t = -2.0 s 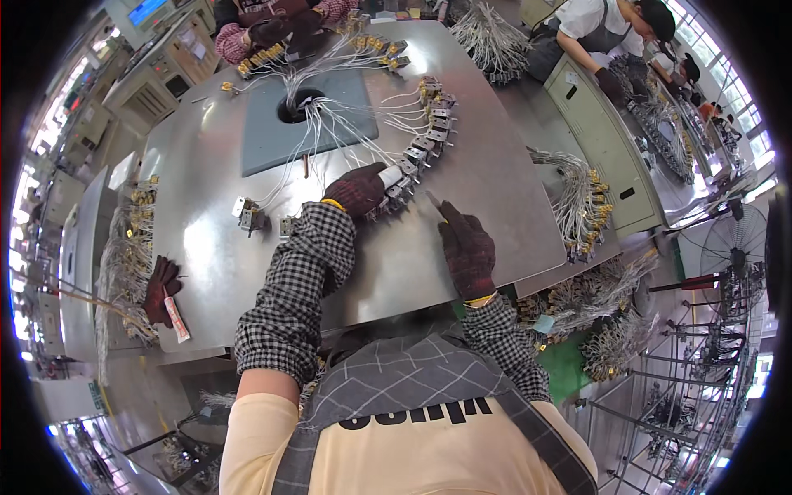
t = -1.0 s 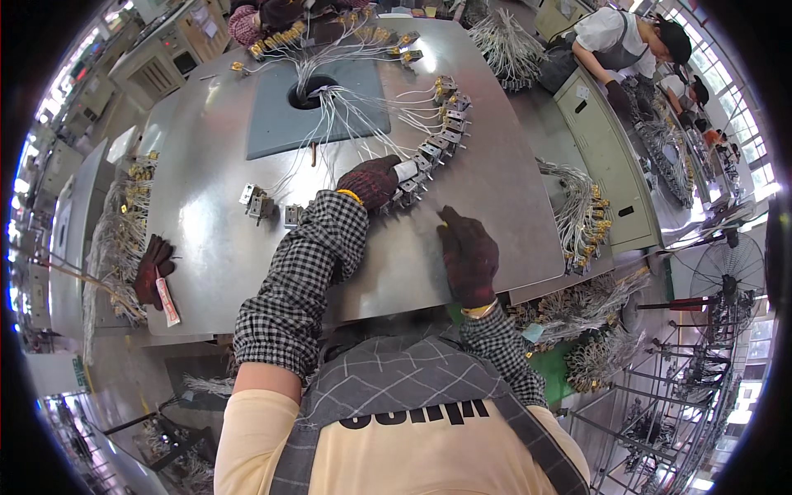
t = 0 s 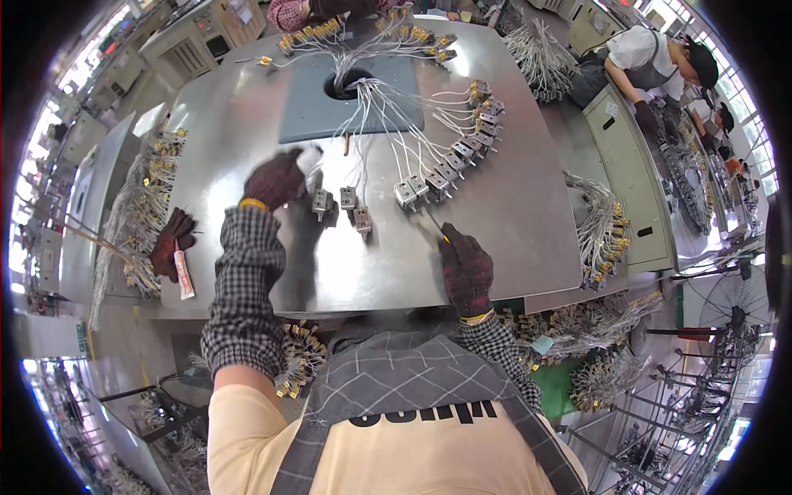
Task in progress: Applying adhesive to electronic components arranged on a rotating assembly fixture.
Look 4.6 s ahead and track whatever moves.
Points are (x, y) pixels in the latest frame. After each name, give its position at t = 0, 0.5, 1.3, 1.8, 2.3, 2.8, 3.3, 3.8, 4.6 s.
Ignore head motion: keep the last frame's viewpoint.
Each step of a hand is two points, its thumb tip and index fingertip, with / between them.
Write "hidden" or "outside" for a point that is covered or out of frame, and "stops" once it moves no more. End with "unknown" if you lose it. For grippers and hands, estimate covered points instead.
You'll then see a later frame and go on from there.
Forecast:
flat metal tool with yellow handle: (434, 223) (443, 226) (465, 212) (461, 218) (427, 226) (431, 227) (432, 229) (410, 225) hidden
bundle of metal components with white leads: (448, 163) (444, 168) (460, 156) (459, 161) (458, 156) (452, 162) (455, 168) (457, 163) (449, 130)
left hand: (319, 159)/(311, 149) (409, 229)/(381, 189) (436, 187)/(419, 186) (432, 180)/(420, 179) (431, 177)/(420, 177) (396, 177)/(385, 168) (417, 177)/(400, 184) (420, 179)/(399, 184) (416, 200)/(407, 173)
right hand: (447, 244)/(449, 227) (448, 242)/(455, 226) (464, 239)/(471, 219) (457, 243)/(465, 224) (439, 249)/(442, 236) (442, 255)/(444, 234) (434, 247)/(438, 229) (420, 254)/(426, 232) (335, 210)/(321, 190)

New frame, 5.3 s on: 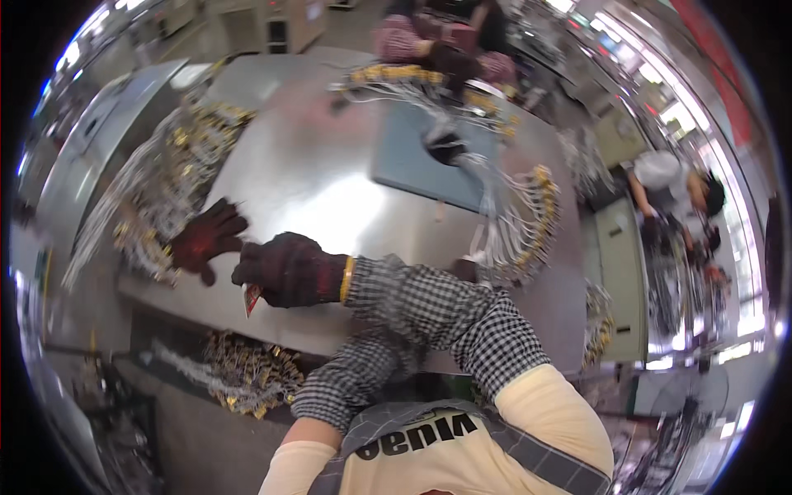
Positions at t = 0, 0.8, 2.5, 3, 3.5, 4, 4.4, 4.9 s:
red and white adhesive tube: (252, 295) (547, 158) (572, 220) (570, 222) (572, 229) (568, 241) (565, 237) (562, 245)
bundle of metal components with white leads: (520, 241) (532, 255) (484, 282) stops
left hand: (451, 301)/(449, 278) (457, 295)/(440, 268) (293, 250)/(280, 235) (292, 250)/(282, 236) (290, 252)/(283, 238) (292, 249)/(285, 235) stops
right hand: (262, 286)/(244, 276) (568, 154)/(545, 151) (593, 205)/(574, 200) (587, 205)/(571, 200) (585, 219)/(576, 211) (572, 230)/(588, 215) (576, 224)/(567, 215) (581, 232)/(563, 220)

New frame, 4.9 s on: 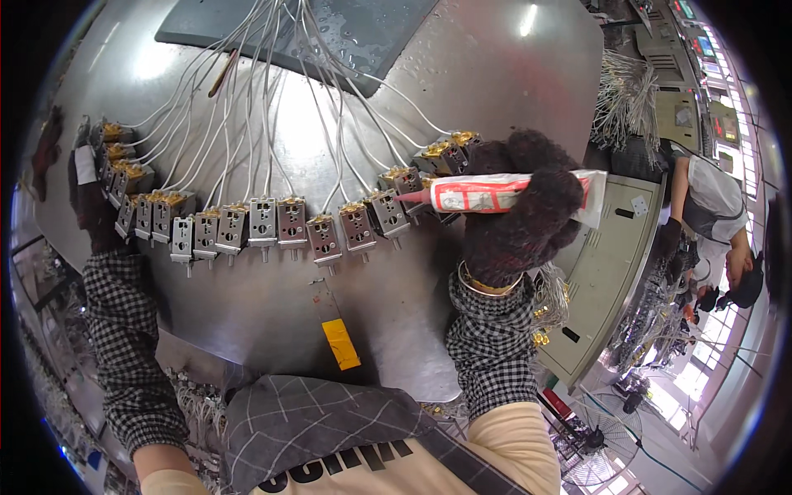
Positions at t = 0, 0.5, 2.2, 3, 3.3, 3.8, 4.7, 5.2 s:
red and white adhesive tube: (497, 194) (486, 198) (475, 215) (506, 218) (498, 224) (479, 217) (449, 222) (420, 229)
bundle of metal components with white leads: (285, 217) (285, 217) hidden hidden (335, 218) stops
right hand: (562, 190)/(533, 139) (473, 184)/(521, 173) (551, 207)/(524, 154) (577, 215)/(548, 175) (566, 225)/(538, 182) (529, 207)/(520, 173) (530, 218)/(490, 167) (496, 219)/(462, 169)

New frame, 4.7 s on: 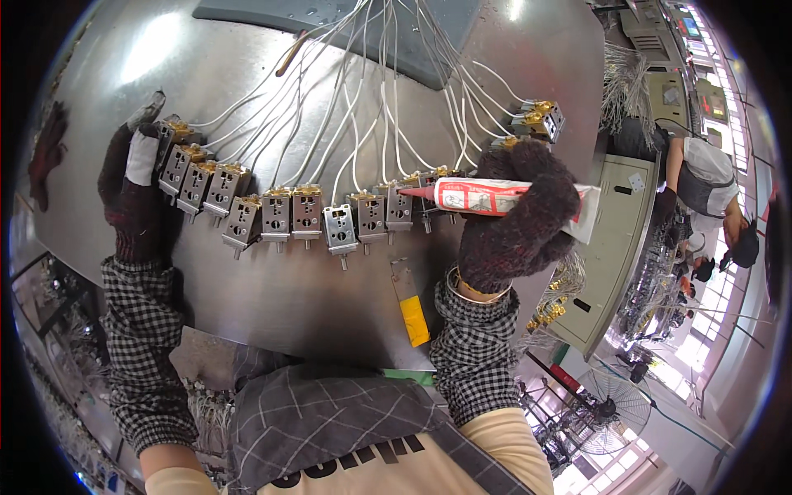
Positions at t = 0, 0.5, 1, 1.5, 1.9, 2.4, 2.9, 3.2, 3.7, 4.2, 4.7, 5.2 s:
red and white adhesive tube: (495, 198) (466, 206) (439, 211) (486, 212) (537, 218) (525, 214) (504, 218) (501, 225) (469, 230) (432, 207) (406, 207) (390, 207)
bundle of metal components with white leads: (369, 204) (369, 204) (369, 204) (379, 195) (435, 191) (436, 193) (432, 189) (431, 189) (425, 186) (417, 168) (412, 162) (410, 150)
left hand: (142, 135)/(158, 109) (145, 130)/(162, 108) (149, 127)/(165, 106) (167, 134)/(182, 102) (289, 232)/(280, 129) (296, 234)/(286, 130) (296, 233)/(286, 131) (295, 233)/(289, 131) (295, 228)/(290, 130) (295, 228)/(289, 132) (297, 228)/(291, 129) (298, 219)/(296, 133)
right hand: (571, 192)/(525, 148) (548, 192)/(502, 150) (510, 204)/(491, 161) (518, 190)/(568, 158) (604, 226)/(592, 177) (588, 209)/(557, 170) (579, 218)/(546, 167) (575, 233)/(543, 175) (566, 235)/(518, 173) (541, 189)/(508, 143) (523, 199)/(478, 150) (525, 190)/(497, 138)

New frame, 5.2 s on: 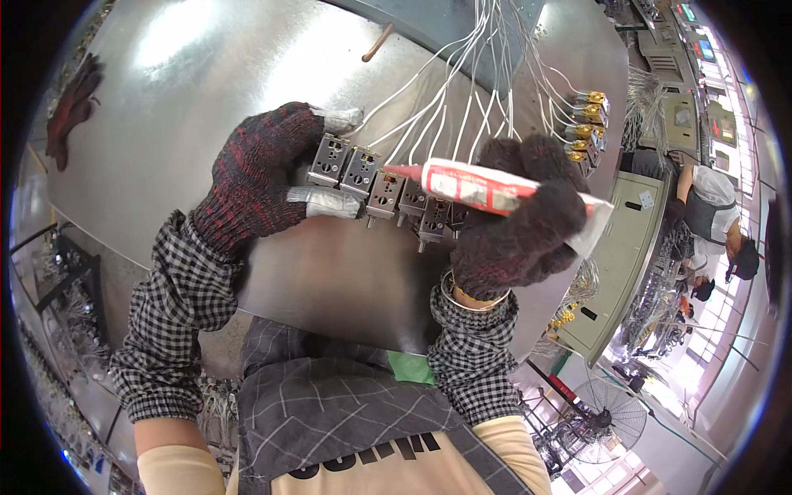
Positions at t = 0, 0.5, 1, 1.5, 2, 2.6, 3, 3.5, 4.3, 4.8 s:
red and white adhesive tube: (488, 191) (463, 183) (486, 193) (456, 164) (439, 182) (471, 127) (108, 205) (51, 183) stops
bundle of metal components with white leads: (458, 148) (448, 142) (457, 149) (456, 118) (487, 109) (464, 169) (560, 206) (462, 163) (493, 239) (559, 360)
left hand: (344, 204)/(350, 120) (344, 204)/(347, 124) (344, 201)/(346, 125) (356, 200)/(359, 122) (357, 195)/(358, 127) (355, 169)/(342, 95) (104, 144)/(111, 122) outside outside outside
right hand: (573, 192)/(543, 146) (545, 183)/(530, 144) (574, 207)/(525, 148) (532, 161)/(527, 128) (455, 176)/(482, 126) (539, 125)/(523, 87) (252, 262)/(216, 184) (469, 12)/outside (538, 64)/(563, 30) (694, 387)/(707, 373)

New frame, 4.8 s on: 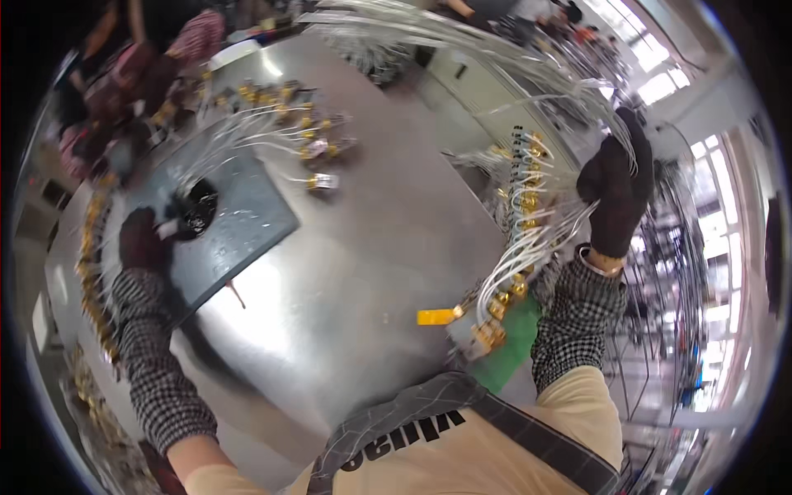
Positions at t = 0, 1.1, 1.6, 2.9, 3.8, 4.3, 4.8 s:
bundle of metal components with white leads: (526, 254) (462, 215) (543, 193) (509, 220) (454, 129) (420, 99) (426, 91)
bundle of metal components with white leads: (497, 179) (497, 179) (497, 179) (497, 179) (440, 100) (401, 74) (398, 64)
left hand: (165, 228)/(153, 217) (428, 177)/(422, 184) (513, 167)/(520, 174) (542, 255)/(537, 250) (465, 191)/(447, 164) (459, 194)/(445, 174) (454, 184)/(443, 169)
right hand: (612, 142)/(614, 111) (464, 169)/(461, 149) (528, 205)/(533, 191) (546, 256)/(539, 241) (460, 115)/(459, 118) (440, 92)/(438, 71) (483, 158)/(489, 135)

